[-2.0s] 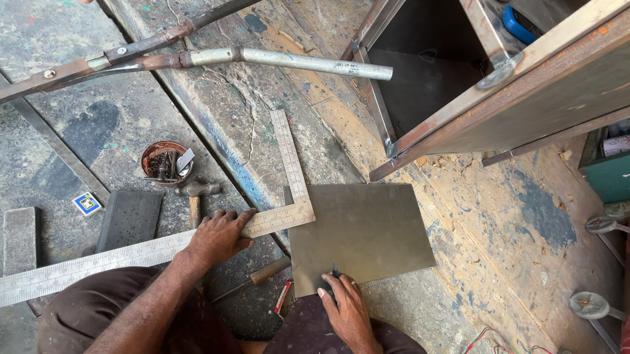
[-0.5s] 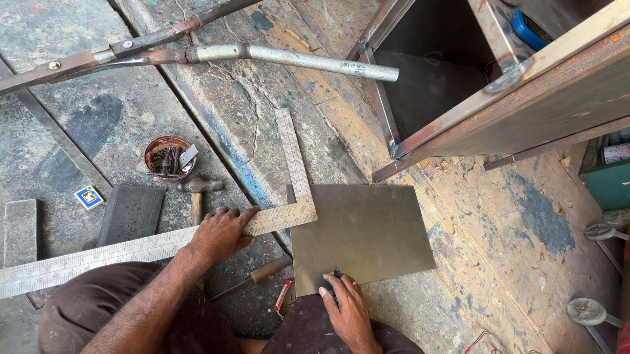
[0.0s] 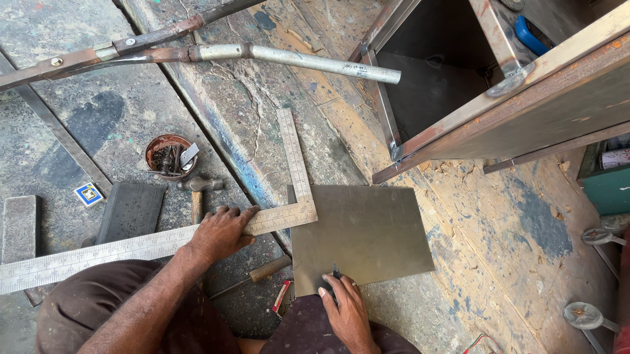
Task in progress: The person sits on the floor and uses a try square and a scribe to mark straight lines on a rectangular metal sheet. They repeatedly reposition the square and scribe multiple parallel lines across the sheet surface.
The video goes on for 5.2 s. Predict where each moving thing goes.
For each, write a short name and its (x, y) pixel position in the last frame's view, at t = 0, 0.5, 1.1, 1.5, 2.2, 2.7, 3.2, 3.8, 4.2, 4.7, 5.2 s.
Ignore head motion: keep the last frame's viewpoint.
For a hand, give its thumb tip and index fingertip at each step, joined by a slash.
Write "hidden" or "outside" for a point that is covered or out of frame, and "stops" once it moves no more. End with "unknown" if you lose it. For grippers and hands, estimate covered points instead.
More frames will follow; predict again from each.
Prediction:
steel L-shaped try square: (269, 220) (269, 219) (268, 218) (268, 217) (268, 218) (270, 221) (304, 158) (355, 127) (363, 132) (358, 134) (359, 137)
left hand: (253, 242)/(256, 208) (253, 241)/(255, 207) (253, 240)/(255, 206) (253, 239)/(255, 205) (251, 241)/(259, 207) (252, 244)/(262, 209) (290, 173)/(310, 148) (337, 131)/(369, 116) (345, 134)/(374, 122) (337, 139)/(367, 125) (337, 141)/(367, 128)

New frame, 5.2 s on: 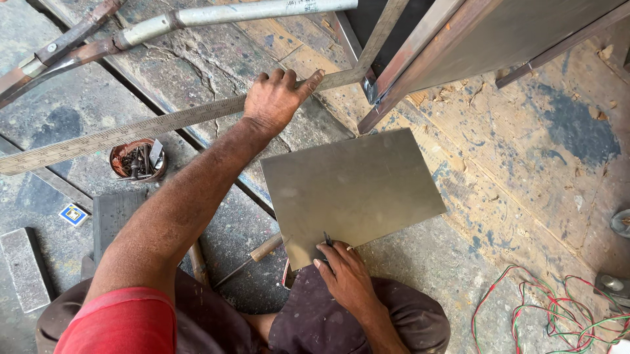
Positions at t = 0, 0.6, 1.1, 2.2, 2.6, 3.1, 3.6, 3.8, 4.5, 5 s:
steel L-shaped try square: (315, 85) (315, 83) (314, 83) (263, 266) (264, 294) stops
small black notched scribe blade: (328, 240) (328, 239) (327, 239) (348, 245) (340, 254) stops
left hand: (293, 96)/(321, 72) (292, 96)/(320, 72) (292, 96)/(319, 71) (250, 294)/(262, 240) (256, 323)/(263, 271) (252, 326)/(261, 275) stops
right hand: (319, 262)/(322, 246) (318, 261)/(322, 246) (317, 261)/(321, 245) (335, 264)/(336, 249) (332, 274)/(332, 261) stops

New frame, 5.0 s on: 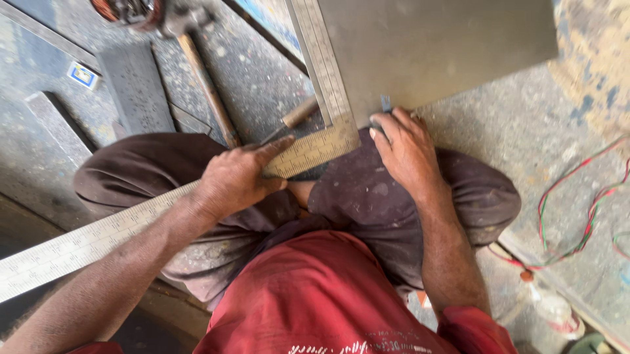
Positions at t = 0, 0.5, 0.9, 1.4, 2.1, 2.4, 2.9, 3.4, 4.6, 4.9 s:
steel L-shaped try square: (295, 157) (273, 141) (266, 131) (263, 164) (230, 27) stops
rectangular metal sheet: (431, 35) (431, 35) (431, 35) (417, 16) (265, 40) outside outside outside outside outside
small black notched scribe blade: (386, 105) (388, 104) (349, 155) (363, 142) (421, 98) (447, 77) (491, 34) (491, 22) (503, 0) outside
left hand: (283, 186)/(289, 133) (263, 180)/(240, 129) (262, 167)/(232, 121) (271, 129)/(259, 102) (222, 163)/(242, 143) (171, 76)/(180, 124) outside outside outside outside
right hand: (374, 132)/(376, 118) (371, 126)/(374, 119) (357, 140)/(347, 136) (368, 126)/(369, 121) (339, 192)/(332, 186) (435, 98)/(425, 104) (472, 39)/(460, 43) (474, 19)/(466, 23) (486, 10)/(479, 10) (484, 6)/(477, 7)

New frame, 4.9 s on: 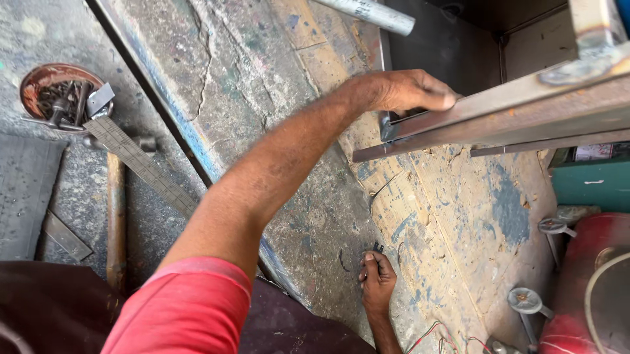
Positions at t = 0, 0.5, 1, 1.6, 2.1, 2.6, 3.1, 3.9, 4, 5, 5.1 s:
steel L-shaped try square: (162, 184) (162, 184) (162, 184) (162, 184) (162, 184) (162, 184) (162, 184) (162, 184) (162, 184) (142, 324) outside
rectangular metal sheet: (463, 97) (462, 99) (473, 96) (497, 76) (466, 51) (423, 31) (341, 76) (127, 252) (159, 263) (336, 261) (335, 262)
small black notched scribe blade: (377, 249) (374, 247) (375, 248) (378, 249) (380, 251) (380, 253) (382, 259) (393, 281) (410, 290) (408, 315) (404, 312)
left hand: (452, 103)/(459, 100) (411, 117)/(449, 105) (420, 105)/(455, 99) (418, 104)/(456, 86) (415, 97)/(422, 61) (366, 64)/(369, 23) (265, 126)/(251, 106) outside outside (210, 287)/(188, 242) (186, 323)/(172, 272)
right hand: (369, 252)/(364, 248) (366, 250)/(362, 247) (368, 252)/(363, 248) (369, 252)/(364, 248) (372, 255)/(366, 251) (370, 258)/(366, 254) (370, 265)/(365, 258) (390, 283)/(384, 278) (407, 291)/(402, 288) (391, 325)/(388, 317) (389, 324)/(386, 316)

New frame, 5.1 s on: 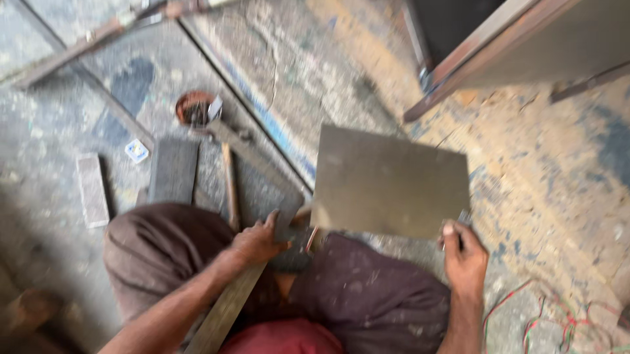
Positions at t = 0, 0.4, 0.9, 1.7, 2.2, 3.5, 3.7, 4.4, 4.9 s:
steel L-shaped try square: (246, 277) (254, 246) (205, 219) (236, 180) (259, 152) (277, 159) stops
rectangular metal sheet: (392, 184) (389, 184) (391, 188) (415, 188) (400, 178) (384, 157) stops
small black notched scribe blade: (464, 218) (429, 216) (338, 212) (356, 215) (378, 201) (334, 157) (345, 153) (358, 171) (358, 167)
left hand: (285, 237)/(272, 206) (263, 251)/(250, 218) (224, 242)/(205, 208) (257, 202)/(246, 162) (272, 163)/(272, 127) (285, 153)/(293, 121) stops
right hand: (450, 229)/(447, 225) (421, 232)/(415, 220) (355, 235)/(351, 220) (377, 235)/(374, 220) (377, 223)/(374, 207) (332, 159)/(332, 156) (344, 156)/(342, 154) (355, 177)/(359, 175) (354, 177)/(358, 175)

